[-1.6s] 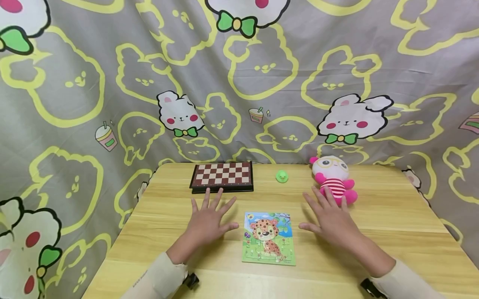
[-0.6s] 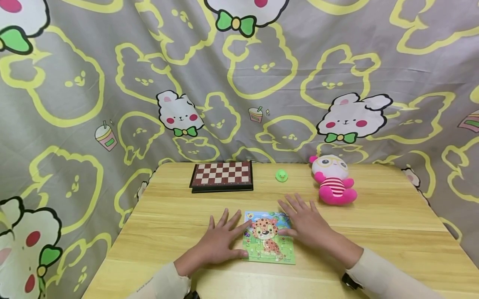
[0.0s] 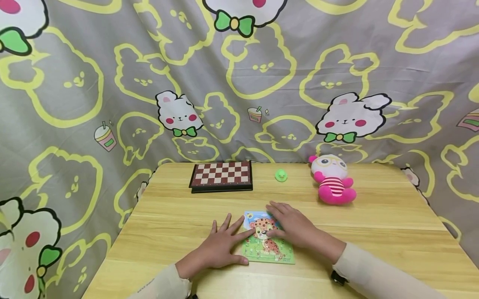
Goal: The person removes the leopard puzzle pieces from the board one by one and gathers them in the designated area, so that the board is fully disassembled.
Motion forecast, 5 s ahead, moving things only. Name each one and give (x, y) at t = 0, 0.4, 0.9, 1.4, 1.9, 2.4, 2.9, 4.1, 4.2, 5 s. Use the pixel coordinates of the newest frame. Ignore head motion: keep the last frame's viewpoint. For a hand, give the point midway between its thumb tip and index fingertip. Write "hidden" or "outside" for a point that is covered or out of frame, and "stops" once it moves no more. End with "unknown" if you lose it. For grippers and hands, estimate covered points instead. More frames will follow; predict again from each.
right hand: (267, 221) (260, 223) (253, 224) (252, 226) (251, 225) (252, 226) (255, 221) (252, 219) stops

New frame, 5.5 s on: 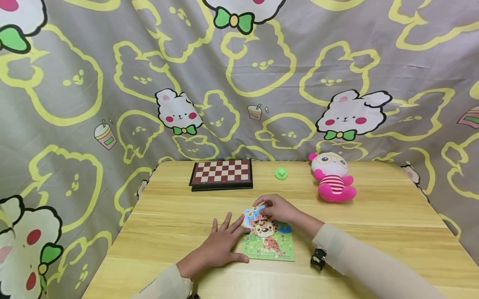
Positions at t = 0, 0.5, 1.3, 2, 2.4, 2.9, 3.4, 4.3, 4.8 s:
puzzle piece with bee and leopard ear: (257, 213) (268, 212) (284, 214) (300, 212) stops
right hand: (257, 211) (266, 210) (282, 210) (298, 210) stops

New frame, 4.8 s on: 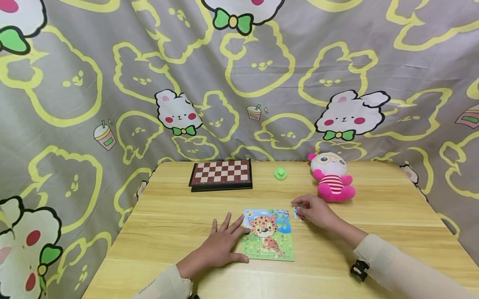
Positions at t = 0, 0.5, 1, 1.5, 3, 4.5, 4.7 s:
right hand: (296, 209) (286, 212) (276, 215) (266, 220) (262, 222) (264, 215) (265, 215)

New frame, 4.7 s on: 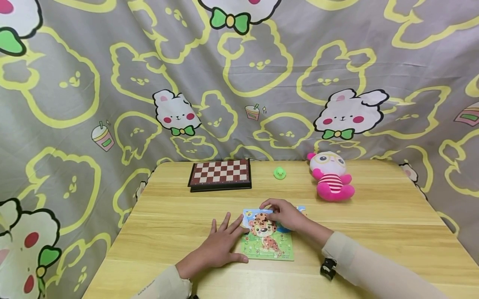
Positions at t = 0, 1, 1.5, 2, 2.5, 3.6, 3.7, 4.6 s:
puzzle piece with spotted leopard forehead: (263, 217) (277, 216) (291, 216) (306, 216) (317, 214) stops
right hand: (264, 215) (278, 213) (291, 212) (307, 212) (319, 211) (320, 214) stops

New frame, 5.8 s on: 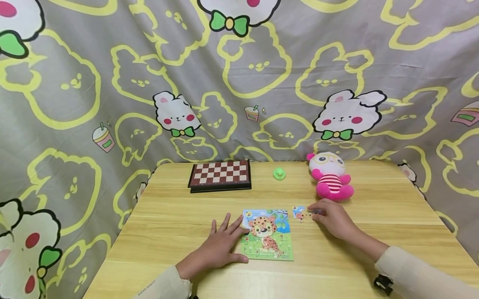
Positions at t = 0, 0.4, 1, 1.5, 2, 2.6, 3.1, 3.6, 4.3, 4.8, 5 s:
right hand: (312, 215) (303, 213) (286, 216) (275, 223) (272, 227) (273, 229) (272, 222) (273, 223) (274, 218) (277, 216) (282, 214)

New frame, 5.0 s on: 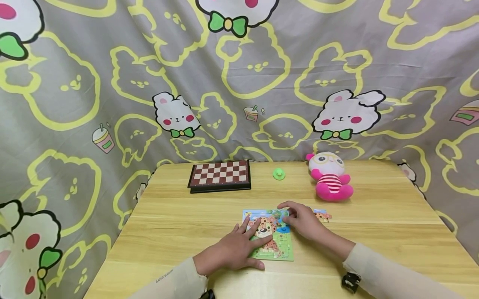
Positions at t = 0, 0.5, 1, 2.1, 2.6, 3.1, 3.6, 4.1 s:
puzzle piece with sky and green leaves: (283, 217) (293, 218) (308, 217) (340, 216) stops
right hand: (281, 214) (292, 217) (307, 215) (341, 214) stops

